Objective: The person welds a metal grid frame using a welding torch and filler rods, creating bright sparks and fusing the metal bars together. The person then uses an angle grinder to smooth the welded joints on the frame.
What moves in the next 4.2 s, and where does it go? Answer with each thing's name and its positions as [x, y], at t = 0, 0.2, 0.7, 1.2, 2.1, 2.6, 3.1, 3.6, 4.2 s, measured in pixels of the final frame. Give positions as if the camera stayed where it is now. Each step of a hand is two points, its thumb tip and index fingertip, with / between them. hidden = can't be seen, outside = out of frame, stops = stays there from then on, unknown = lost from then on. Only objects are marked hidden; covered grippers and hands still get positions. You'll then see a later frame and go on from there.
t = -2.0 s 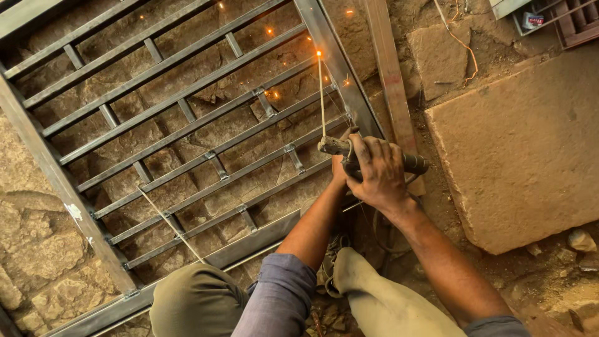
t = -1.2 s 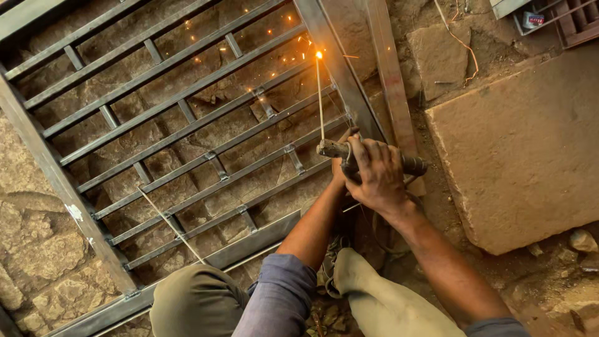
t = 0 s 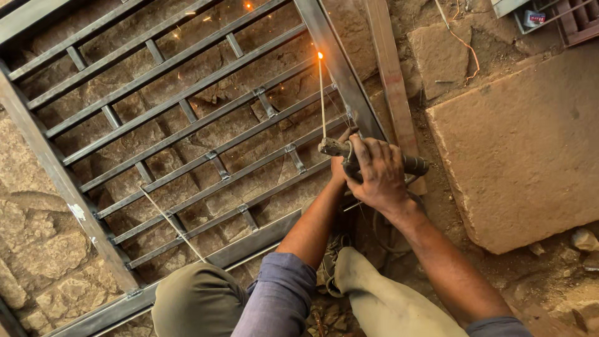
welding electrode holder with rod: [360, 154] [361, 154] [362, 153] [362, 152] [431, 144] [465, 163] [451, 163] stops
left hand: [363, 142]/[358, 128] [363, 143]/[357, 128] [357, 138]/[358, 132] [357, 138]/[356, 127] [231, 75]/[238, 69] [98, 185]/[104, 181] [119, 241]/[122, 233] [42, 229]/[47, 217] outside
right hand: [346, 169]/[354, 133] [347, 169]/[354, 133] [347, 170]/[353, 133] [348, 170]/[355, 131] [399, 155]/[446, 127] [455, 168]/[477, 147] [454, 210]/[460, 205] [402, 275]/[407, 272] [413, 217]/[414, 214]

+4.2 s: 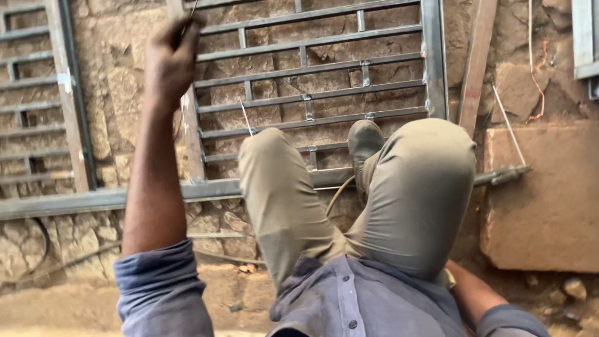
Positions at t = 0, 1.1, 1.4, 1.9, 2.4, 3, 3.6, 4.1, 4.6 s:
welding electrode holder with rod: [501, 175] [487, 176] [523, 181] [550, 154] [467, 25] [425, 61] [418, 70] [416, 63] [409, 72]
left hand: [196, 28]/[201, 22] [233, 228]/[229, 226] [255, 182]/[251, 179] [282, 123]/[282, 120] [290, 9]/[287, 10] [298, 2]/outside [302, 14]/[299, 12] [301, 16]/[297, 17] [298, 14]/[295, 12]
right hand: [448, 205]/[447, 207] [511, 157]/[488, 165] [558, 178]/[537, 163] [559, 154]/[553, 140] [439, 49]/[473, 17] [405, 80]/[433, 47] [402, 88]/[426, 56] [401, 83]/[423, 50] [396, 92]/[416, 56]

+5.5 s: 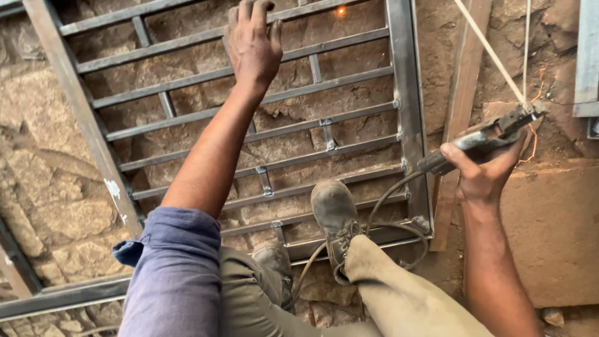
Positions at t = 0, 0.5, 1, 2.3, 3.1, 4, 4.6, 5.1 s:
welding electrode holder with rod: [482, 140] [487, 152] [486, 149] [504, 163] [499, 170] [504, 177] [498, 173] [493, 166]
thin bent filler wire: [267, 90] [283, 98] [281, 102] [227, 81] [229, 86] [230, 85] [225, 93] [224, 95]
left hand: [280, 26]/[269, 8] [308, 52]/[309, 40] [308, 59]/[315, 49] [283, 35]/[277, 44] [306, 59]/[309, 65] [307, 58]/[310, 67] [302, 72]/[302, 70] [299, 66]/[299, 66]
right hand: [449, 145]/[497, 122] [450, 163]/[493, 141] [450, 160]/[491, 137] [490, 164]/[516, 155] [488, 169]/[517, 156] [496, 173]/[522, 165] [491, 172]/[517, 160] [478, 166]/[504, 158]

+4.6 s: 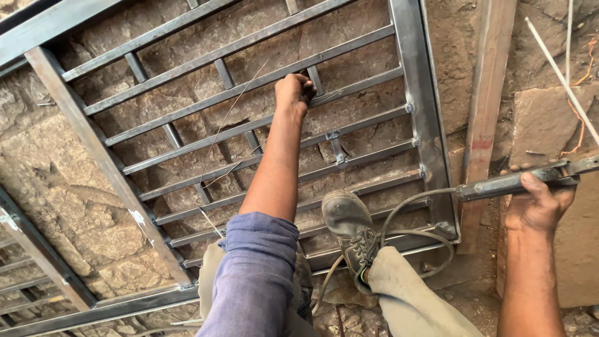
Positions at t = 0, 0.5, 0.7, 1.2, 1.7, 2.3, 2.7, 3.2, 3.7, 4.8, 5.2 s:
welding electrode holder with rod: [532, 179] [526, 173] [510, 167] [409, 147] [399, 151] [400, 152] [400, 148] [399, 150] [416, 172] [525, 169] [492, 181]
thin bent filler wire: [227, 114] [226, 117] [226, 117] [219, 138] [231, 106] [224, 112] [226, 113] [226, 114] [231, 107] [286, 118] [311, 108]
left hand: [303, 80]/[303, 77] [299, 75]/[299, 74] [288, 76]/[290, 75] [200, 77]/[197, 72] [227, 119]/[216, 105] [214, 128]/[206, 115] [212, 133]/[205, 119] [213, 132]/[208, 118] [245, 142]/[206, 98] [281, 103]/[274, 101] [291, 125]/[294, 118]
right hand: [523, 179]/[555, 162] [507, 176]/[539, 164] [479, 176]/[516, 160] [384, 183]/[417, 144] [379, 181]/[406, 147] [380, 183]/[406, 150] [380, 181]/[405, 148] [380, 181]/[404, 149] [394, 202]/[421, 170] [544, 171]/[558, 164] [512, 154]/[553, 141]

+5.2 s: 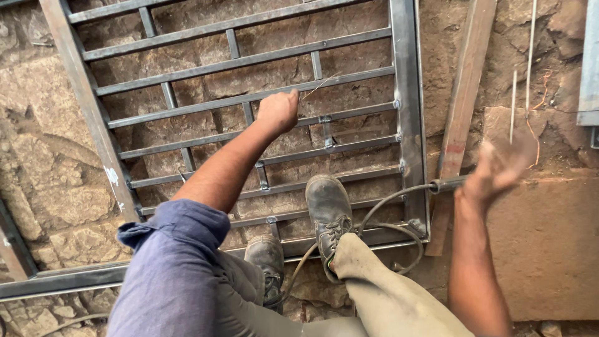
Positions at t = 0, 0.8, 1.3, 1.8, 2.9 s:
welding electrode holder with rod: [463, 183] [476, 180] stops
thin bent filler wire: [309, 94] [66, 197] [58, 256] hidden hidden
spare welding rod: [199, 215] [199, 215] [199, 215] [199, 215] [185, 207]
left hand: [288, 106]/[292, 101] [39, 248]/[30, 243] [92, 291]/[87, 287] [111, 297]/[105, 299] [207, 223]/[199, 220]
right hand: [483, 151]/[517, 140] [332, 53]/[332, 52] [335, 59]/[336, 58] [334, 55]/[337, 56] [506, 176]/[497, 177]

